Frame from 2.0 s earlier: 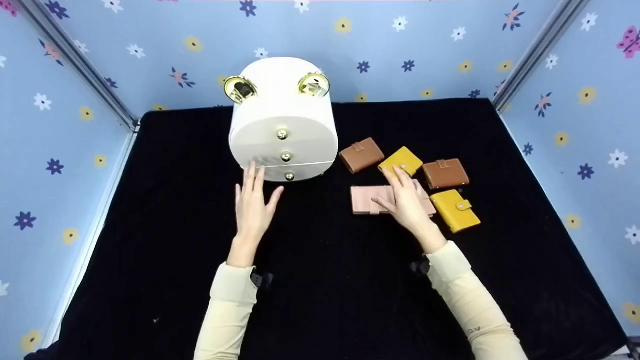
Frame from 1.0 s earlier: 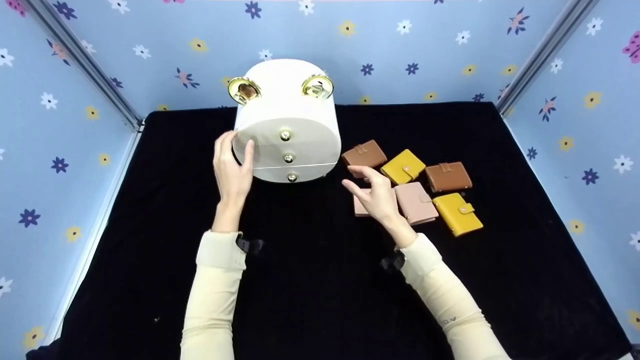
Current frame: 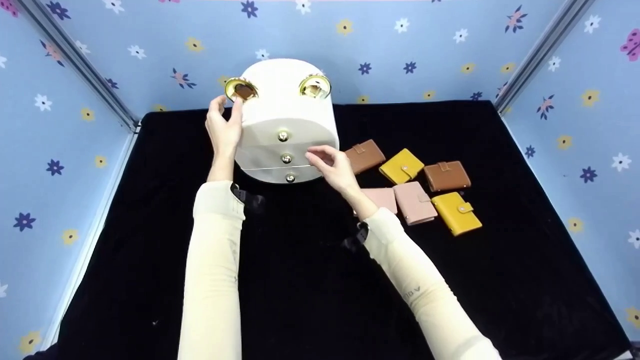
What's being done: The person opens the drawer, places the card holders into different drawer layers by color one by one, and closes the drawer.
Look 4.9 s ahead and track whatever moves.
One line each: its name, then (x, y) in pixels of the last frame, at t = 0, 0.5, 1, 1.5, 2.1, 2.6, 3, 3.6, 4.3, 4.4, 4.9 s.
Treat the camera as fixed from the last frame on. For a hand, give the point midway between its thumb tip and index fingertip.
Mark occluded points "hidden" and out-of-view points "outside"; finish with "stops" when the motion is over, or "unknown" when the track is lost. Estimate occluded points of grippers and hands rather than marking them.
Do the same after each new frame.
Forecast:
white arched drawer with gold knob: (283, 132) (283, 132) (283, 131) (283, 131) (282, 133) (283, 147) (284, 155) (286, 160) stops
right hand: (300, 149) (285, 139) (277, 136) (274, 135) (272, 139) (272, 155) (272, 165) (275, 174) (305, 194) (310, 197) (335, 200)

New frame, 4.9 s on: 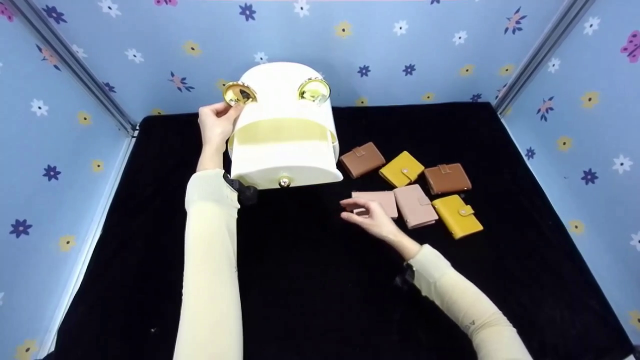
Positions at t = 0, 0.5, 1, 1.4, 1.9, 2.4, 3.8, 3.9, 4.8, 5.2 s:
pink card holder: (377, 203) (377, 203) (377, 203) (371, 205) (371, 205) (368, 203) (358, 178) (354, 174) (312, 141) (296, 132)
right hand: (335, 204) (348, 200) (353, 200) (353, 202) (353, 201) (351, 198) (339, 174) (336, 169) (294, 138) (280, 129)

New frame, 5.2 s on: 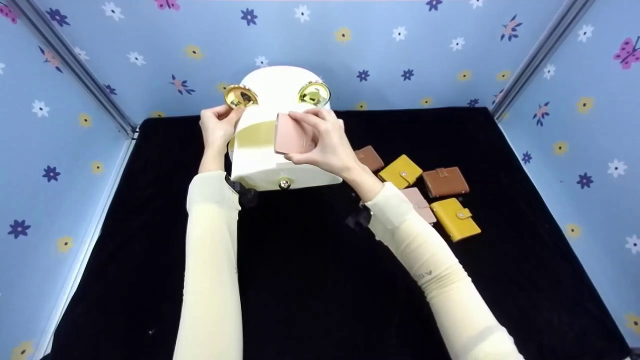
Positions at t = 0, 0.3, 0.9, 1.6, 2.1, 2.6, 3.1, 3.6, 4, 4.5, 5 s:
pink card holder: (297, 134) (287, 132) (283, 155) stops
right hand: (281, 131) (272, 129) (265, 130) (289, 135) (315, 147) (338, 174) (358, 191) (380, 200) (395, 199) (404, 197) (402, 198)

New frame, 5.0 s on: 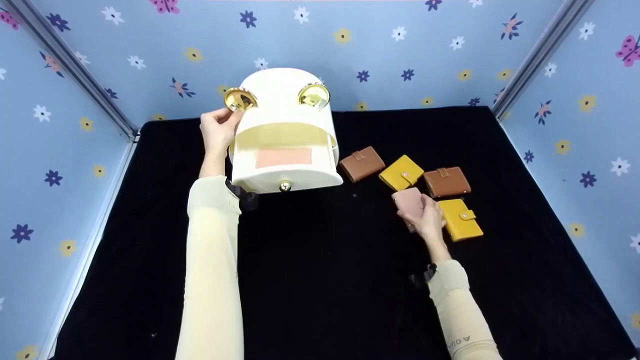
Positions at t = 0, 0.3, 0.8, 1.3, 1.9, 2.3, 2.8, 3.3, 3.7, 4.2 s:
pink card holder: (411, 206) (411, 206) (410, 206) (409, 206) (403, 199) (394, 191) (373, 178) (348, 158) (323, 146) (299, 134)
right hand: (403, 199) (402, 201) (403, 201) (402, 202) (397, 195) (387, 188) (367, 175) (342, 156) (319, 144) (294, 134)

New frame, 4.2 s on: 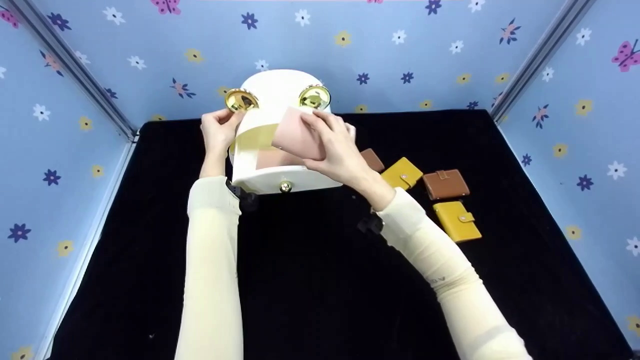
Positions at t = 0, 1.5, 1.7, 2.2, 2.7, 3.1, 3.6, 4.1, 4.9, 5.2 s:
white arched drawer with gold knob: (286, 171) (286, 171) (286, 171) (286, 171) (286, 171) (286, 171) (286, 171) (285, 171) (283, 158) (283, 152)
pink card holder: (300, 135) (289, 148) stops
right hand: (295, 135) (271, 149) (270, 161) (272, 186) (278, 193) (282, 192) (280, 191) (278, 189) (274, 170) (273, 163)

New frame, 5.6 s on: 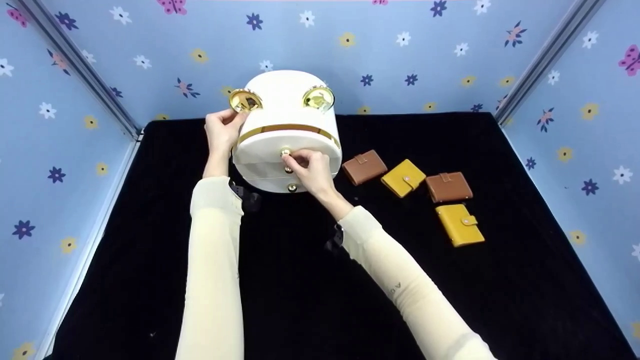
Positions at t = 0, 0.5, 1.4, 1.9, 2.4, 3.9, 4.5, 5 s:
white rectangular drawer with gold knob: (286, 170) (286, 170) (286, 170) (286, 170) (287, 167) (288, 173) (288, 183) (290, 188)
right hand: (278, 154) (279, 146) (278, 152) (283, 161) (282, 169) (279, 177) (281, 190) (282, 200)

